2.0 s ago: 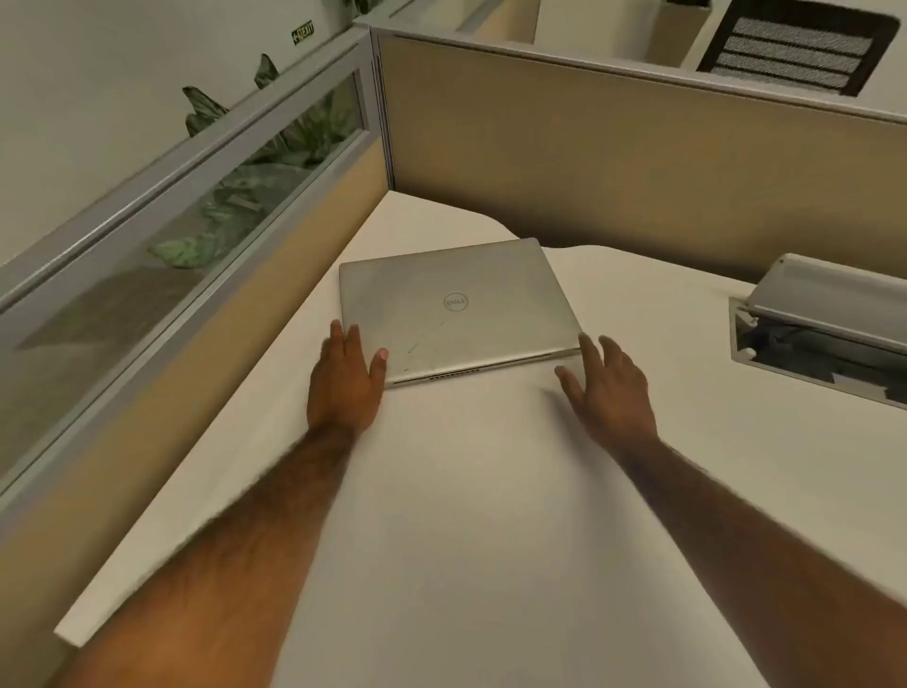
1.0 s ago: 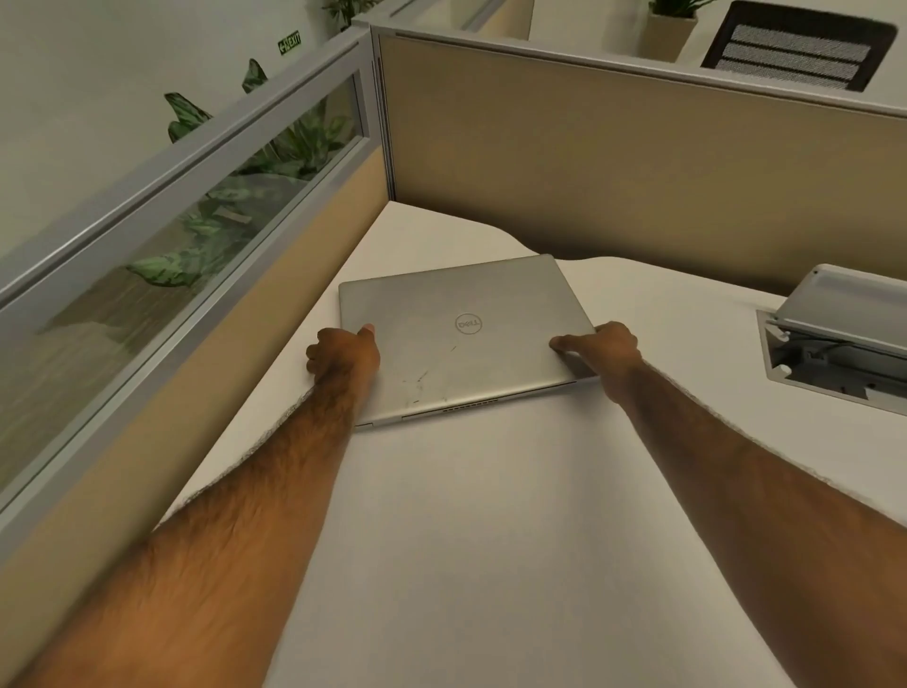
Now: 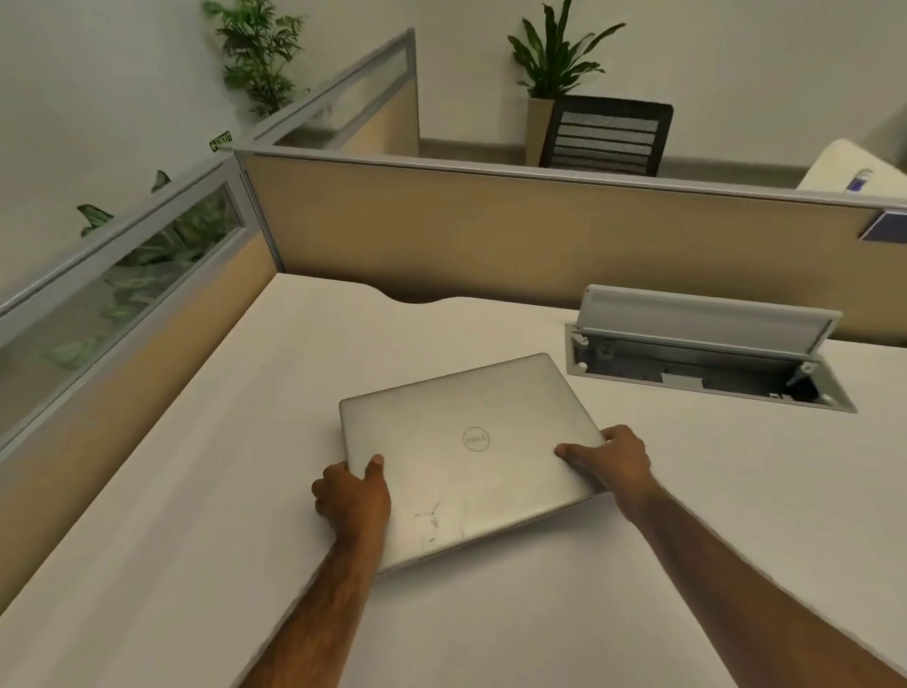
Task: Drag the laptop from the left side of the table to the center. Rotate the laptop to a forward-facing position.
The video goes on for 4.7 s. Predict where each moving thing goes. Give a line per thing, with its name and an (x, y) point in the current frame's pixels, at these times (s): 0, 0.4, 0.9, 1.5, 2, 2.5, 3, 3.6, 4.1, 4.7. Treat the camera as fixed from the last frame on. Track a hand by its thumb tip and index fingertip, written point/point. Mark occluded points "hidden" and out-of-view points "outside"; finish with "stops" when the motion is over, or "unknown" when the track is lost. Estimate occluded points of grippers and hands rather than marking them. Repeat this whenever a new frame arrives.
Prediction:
silver Dell laptop: (476, 441) (595, 503) (648, 534) (644, 534) (650, 538) (652, 540) (642, 535) (639, 536) (649, 538) (667, 537)
left hand: (376, 456)/(355, 473) (485, 520)/(455, 532) (532, 550)/(499, 561) (531, 553)/(497, 559) (522, 524)/(488, 506) (602, 480)/(575, 447) (618, 458)/(593, 446) (601, 460)/(581, 455) (575, 478)/(549, 474) (578, 507)/(551, 498)
right hand: (553, 445)/(596, 439) (685, 513)/(713, 503) (734, 543)/(765, 534) (732, 547)/(766, 538) (772, 577)/(797, 584) (712, 605)/(712, 620) (692, 608)/(698, 617) (691, 619)/(707, 627) (720, 564)/(734, 585) (728, 531)/(752, 543)

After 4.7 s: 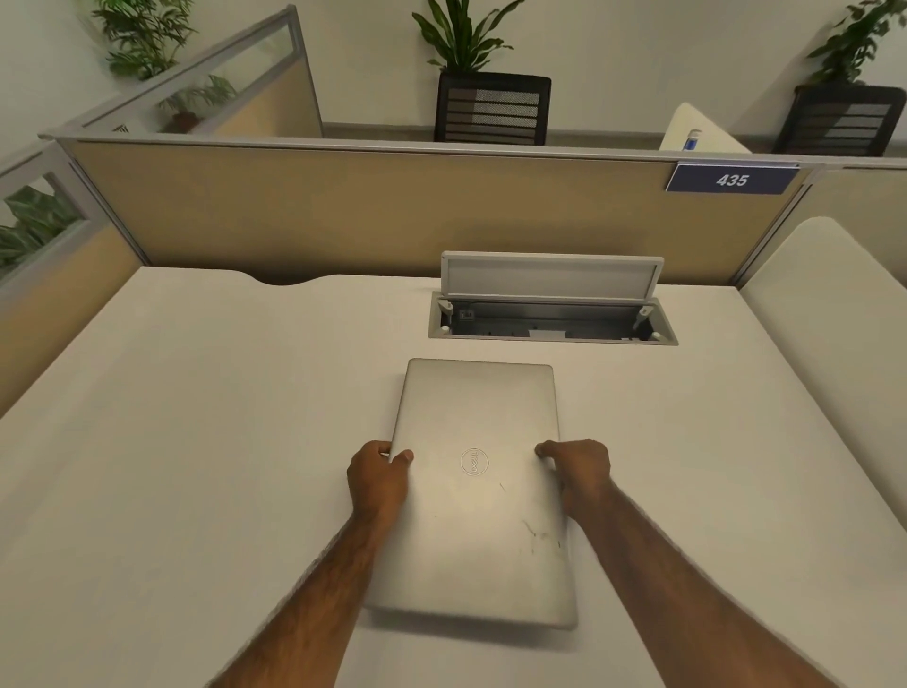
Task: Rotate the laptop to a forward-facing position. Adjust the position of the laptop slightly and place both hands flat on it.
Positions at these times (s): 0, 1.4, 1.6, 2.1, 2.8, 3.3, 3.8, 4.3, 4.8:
left hand: (407, 452)/(389, 449) (408, 459)/(398, 465) (408, 459)/(399, 465) (414, 465)/(398, 463) (420, 487)/(397, 478) (440, 514)/(409, 517) (456, 525)/(423, 530) (458, 521)/(430, 530) (435, 531)/(425, 547)
right hand: (535, 454)/(550, 461) (534, 448)/(550, 455) (535, 451)/(567, 456) (528, 463)/(545, 474) (511, 427)/(550, 433) (497, 417)/(521, 413) (482, 409)/(502, 393) (481, 415)/(504, 401) (498, 420)/(517, 399)

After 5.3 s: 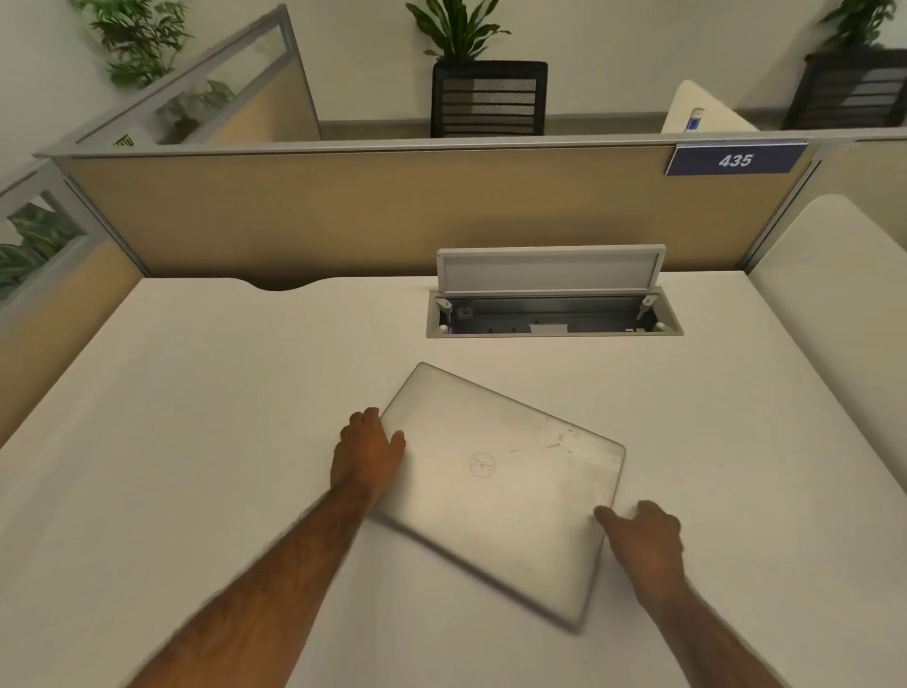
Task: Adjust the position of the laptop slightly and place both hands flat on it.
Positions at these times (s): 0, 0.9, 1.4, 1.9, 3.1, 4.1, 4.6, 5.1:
silver Dell laptop: (483, 467) (489, 465) (516, 460) (526, 456) stops
left hand: (398, 433)/(377, 421) (399, 421)/(386, 421) (416, 438)/(397, 440) (420, 444)/(403, 446) (424, 446)/(403, 447) (430, 462)/(405, 448) (485, 494)/(451, 443) (487, 485)/(453, 435)
right hand: (594, 510)/(623, 524) (578, 499)/(615, 497) (594, 464)/(636, 456) (598, 452)/(634, 438) (595, 444)/(631, 431) (602, 447)/(637, 433) (563, 483)/(599, 446) (536, 482)/(561, 458)

